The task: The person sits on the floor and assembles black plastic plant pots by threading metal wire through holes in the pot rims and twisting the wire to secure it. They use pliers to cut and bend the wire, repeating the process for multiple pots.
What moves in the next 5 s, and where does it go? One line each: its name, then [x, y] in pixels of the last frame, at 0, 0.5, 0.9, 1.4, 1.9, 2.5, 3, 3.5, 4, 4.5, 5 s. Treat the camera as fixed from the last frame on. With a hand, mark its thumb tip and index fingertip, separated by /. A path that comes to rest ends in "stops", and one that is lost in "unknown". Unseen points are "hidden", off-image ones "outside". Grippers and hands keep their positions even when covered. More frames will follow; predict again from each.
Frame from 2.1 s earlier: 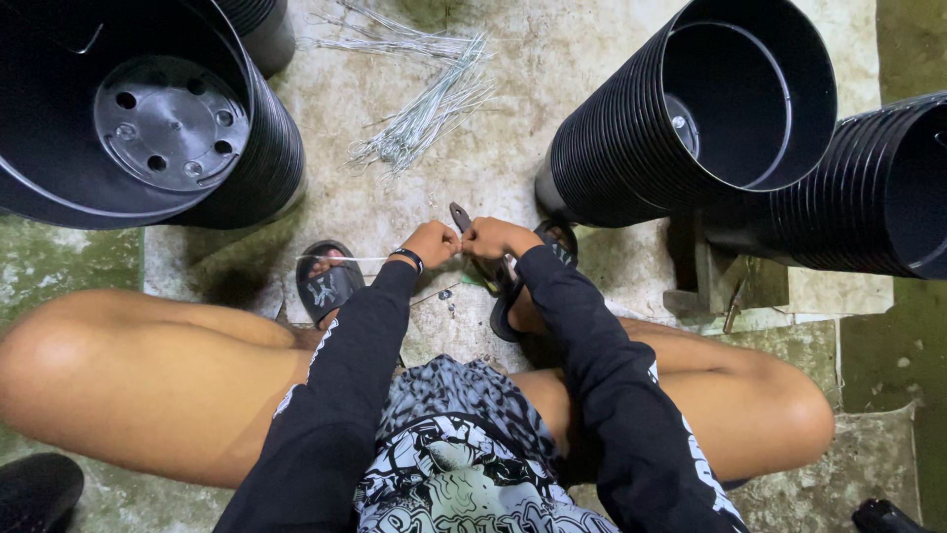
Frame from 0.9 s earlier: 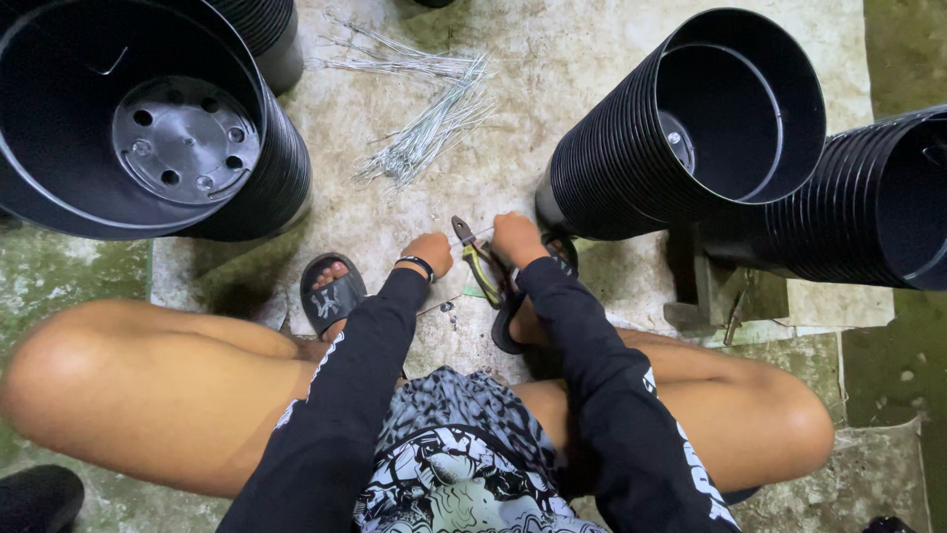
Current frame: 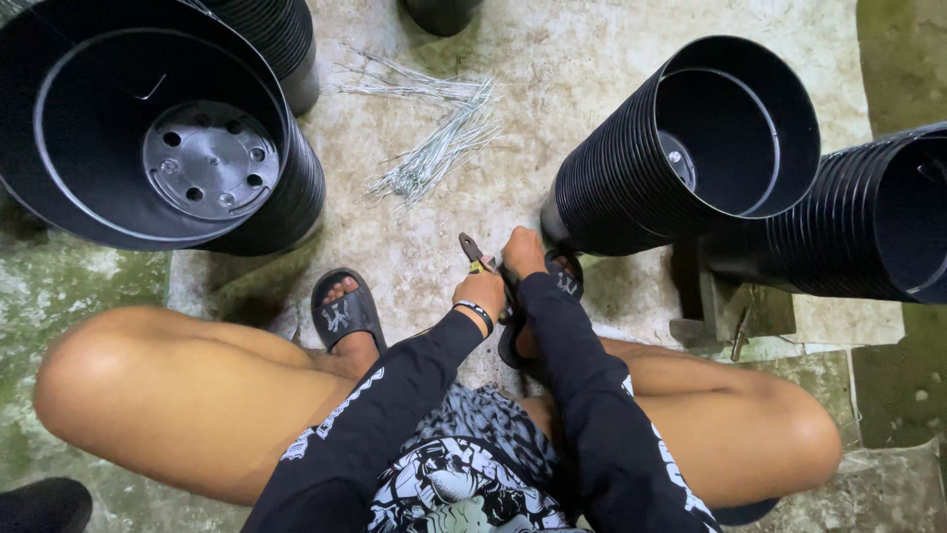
three-strand metal wire hanger: [493, 266] [488, 253] [456, 202] [433, 181] [406, 172] [418, 195] [428, 211] stops
left hand: [493, 283]/[491, 283] [483, 269]/[482, 271] [441, 191]/[438, 196] [413, 170]/[411, 172] [403, 165]/[414, 135] [413, 180]/[415, 140] [422, 181]/[424, 160] [422, 184]/[426, 164] [436, 187]/[429, 181] [429, 194]/[418, 193] [428, 194]/[420, 186]
right hand: [511, 238]/[512, 235] [495, 228]/[502, 224] [499, 209]/[507, 211] [476, 210]/[484, 218] [457, 222]/[453, 198] [426, 203]/[420, 199] [431, 197]/[422, 194] [435, 201]/[430, 204] [440, 199]/[431, 196] [436, 210]/[436, 213] [447, 206]/[449, 207]

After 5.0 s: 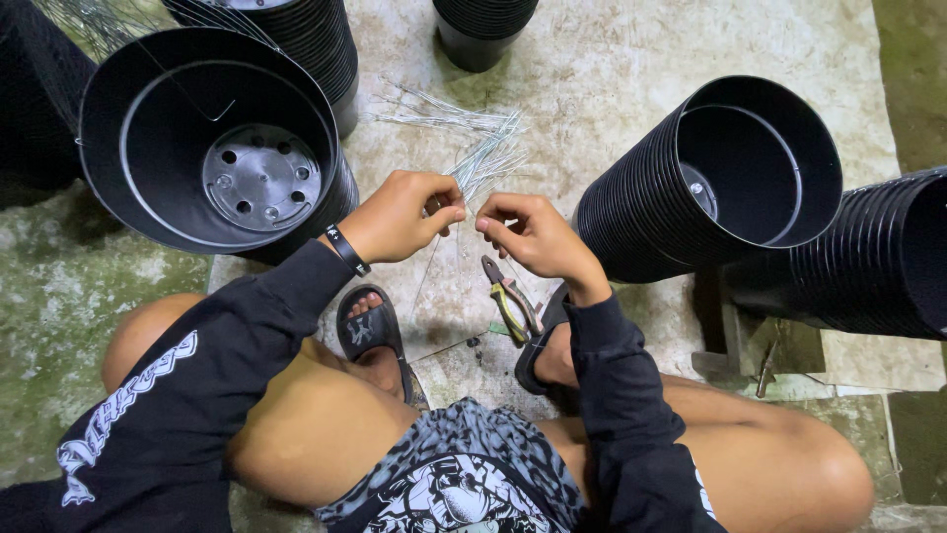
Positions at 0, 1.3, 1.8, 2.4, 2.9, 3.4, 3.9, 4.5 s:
three-strand metal wire hanger: [456, 230] [471, 224] [474, 201] [404, 121] [409, 117] [400, 121] [451, 138] [515, 191]
left hand: [461, 215]/[453, 208] [484, 217]/[479, 211] [475, 188]/[475, 183] [410, 65]/[414, 71] [404, 55]/[408, 65] [405, 60]/[405, 76] [457, 113]/[465, 99] [506, 195]/[505, 182]
right hand: [478, 227]/[479, 228] [486, 201]/[492, 204] [490, 191]/[488, 185] [551, 238]/[538, 239] [539, 243]/[542, 246] [536, 245]/[542, 247] [533, 233]/[534, 207] [520, 178]/[524, 182]

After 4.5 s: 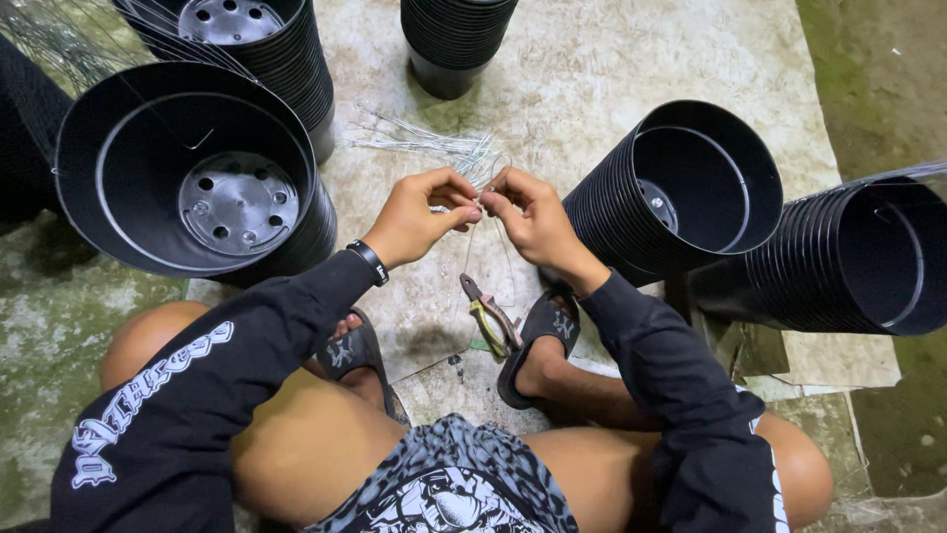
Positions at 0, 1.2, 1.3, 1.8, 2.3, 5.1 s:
three-strand metal wire hanger: [482, 212] [620, 148] [620, 148] [621, 142] [624, 141] [881, 66]
left hand: [475, 215]/[473, 203] [451, 221]/[443, 259] [450, 219]/[436, 255] [450, 216]/[429, 215] [443, 200]/[424, 211] [847, 53]/[895, 25]
right hand: [486, 199]/[491, 203] [696, 115]/[685, 122] [693, 116]/[684, 124] [680, 109]/[677, 129] [673, 122]/[667, 132] [760, 194]/[750, 191]

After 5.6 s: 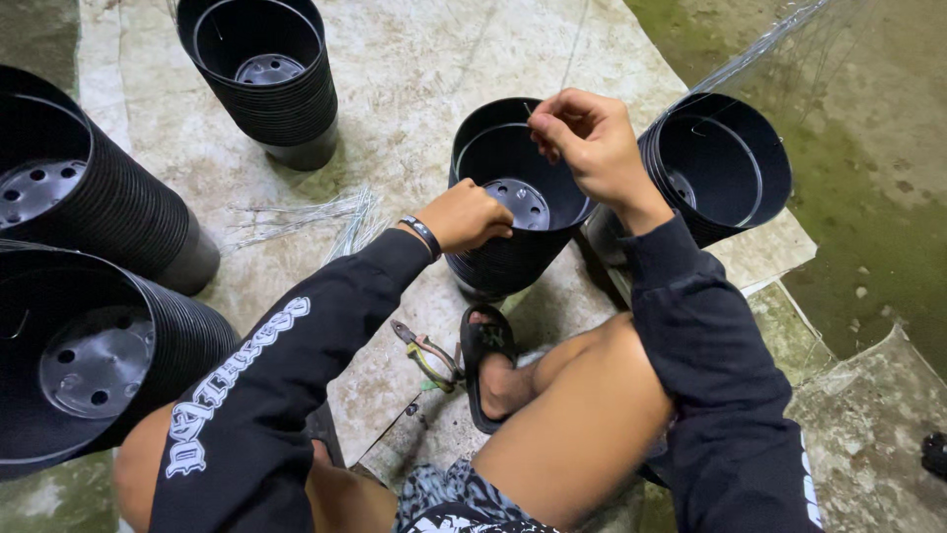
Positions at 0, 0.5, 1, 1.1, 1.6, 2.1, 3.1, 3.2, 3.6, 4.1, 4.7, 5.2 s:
three-strand metal wire hanger: [574, 44] outside [272, 74] [264, 82] [268, 63] [271, 64] [307, 86] [307, 88] [305, 85] [299, 85] [294, 72] [300, 60]
black plastic plant pot: [521, 170] [515, 116] [328, 304] [326, 310] [325, 306] [325, 306] [356, 285] [355, 287] [351, 285] [352, 284] [337, 298] [314, 298]
left hand: [507, 235]/[502, 229] [469, 222]/[476, 213] [309, 434]/[328, 409] [306, 447]/[322, 425] [309, 437]/[288, 395] [172, 277]/[182, 259] [278, 221]/[287, 211] [277, 223]/[286, 214] [269, 224]/[279, 215] [271, 224]/[280, 215] [241, 241]/[252, 233] [205, 287]/[218, 278]
right hand: [539, 120]/[535, 127] [526, 71]/[525, 79] [418, 228]/[422, 234] [418, 230]/[422, 234] [429, 234]/[435, 237] [448, 222]/[449, 223] [465, 239]/[459, 233] [464, 242]/[458, 235] [463, 239]/[457, 233] [461, 242]/[452, 237] [452, 223]/[444, 224] [405, 201]/[395, 198]

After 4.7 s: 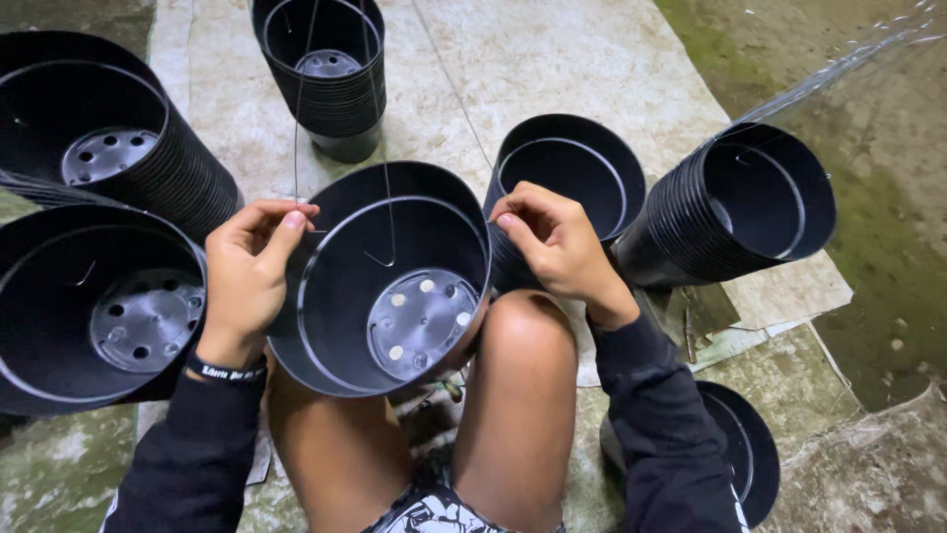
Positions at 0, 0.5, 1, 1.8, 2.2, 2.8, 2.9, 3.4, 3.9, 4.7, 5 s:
three-strand metal wire hanger: [373, 67] [383, 56] [405, 48] [405, 56] [412, 56] [366, 57] [366, 54] [395, 50] [395, 50] [379, 46] [367, 55]
black plastic plant pot: [385, 281] [362, 280] [351, 280] [359, 281] [364, 279] [365, 281] [367, 279] [371, 278] [369, 278] [357, 274] [345, 279]
left hand: [301, 219]/[311, 212] [272, 255]/[283, 249] [252, 249]/[264, 241] [267, 255]/[275, 247] [270, 255]/[278, 246] [279, 244]/[286, 233] [281, 242]/[288, 233] [269, 237]/[278, 228] [274, 236]/[281, 227] [256, 230]/[264, 221] [243, 215]/[252, 205]
right hand: [500, 222]/[493, 223] [456, 198]/[447, 194] [427, 172]/[422, 172] [432, 193]/[427, 169] [441, 200]/[433, 170] [431, 216]/[449, 191] [430, 211]/[451, 189] [434, 204]/[452, 186] [422, 201]/[447, 192] [413, 184]/[449, 170] [258, 407]/[301, 344]

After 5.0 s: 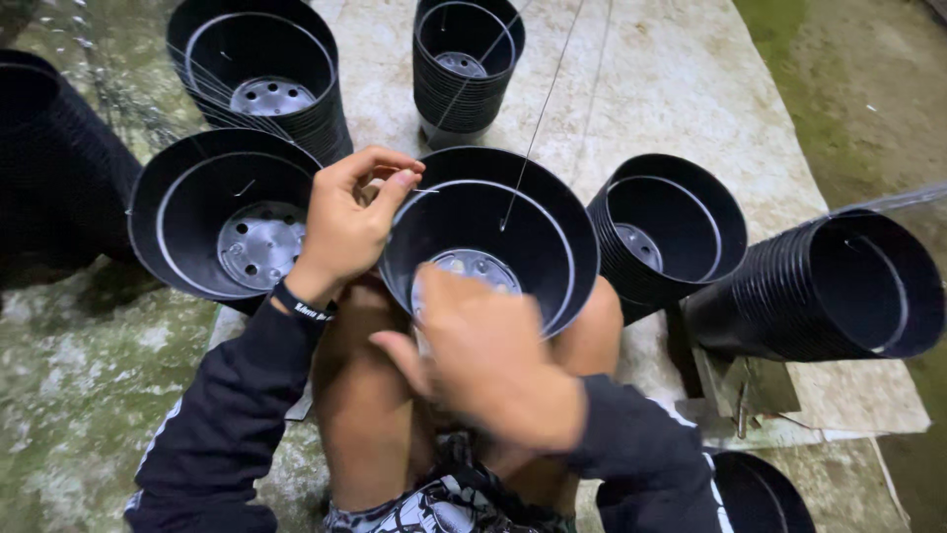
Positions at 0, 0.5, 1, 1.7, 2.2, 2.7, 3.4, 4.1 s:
three-strand metal wire hanger: [556, 67] [465, 68] [506, 99] [499, 107] [509, 113] [499, 107] [470, 119] [467, 104]
black plastic plant pot: [488, 249] [479, 250] [514, 276] [511, 282] [515, 282] [516, 284] [500, 281] [493, 276]
left hand: [408, 175]/[416, 169] [406, 173]/[412, 166] [455, 233]/[458, 221] [451, 240]/[457, 229] [458, 243]/[460, 227] [475, 251]/[468, 226] [503, 296]/[492, 278] [494, 292]/[491, 282]
right hand: [389, 336]/[436, 294] [499, 288]/[505, 270] [569, 291]/[577, 271] [566, 292]/[572, 273] [563, 295]/[571, 277] [567, 304]/[573, 283] [515, 318]/[521, 291] [513, 256]/[512, 242]

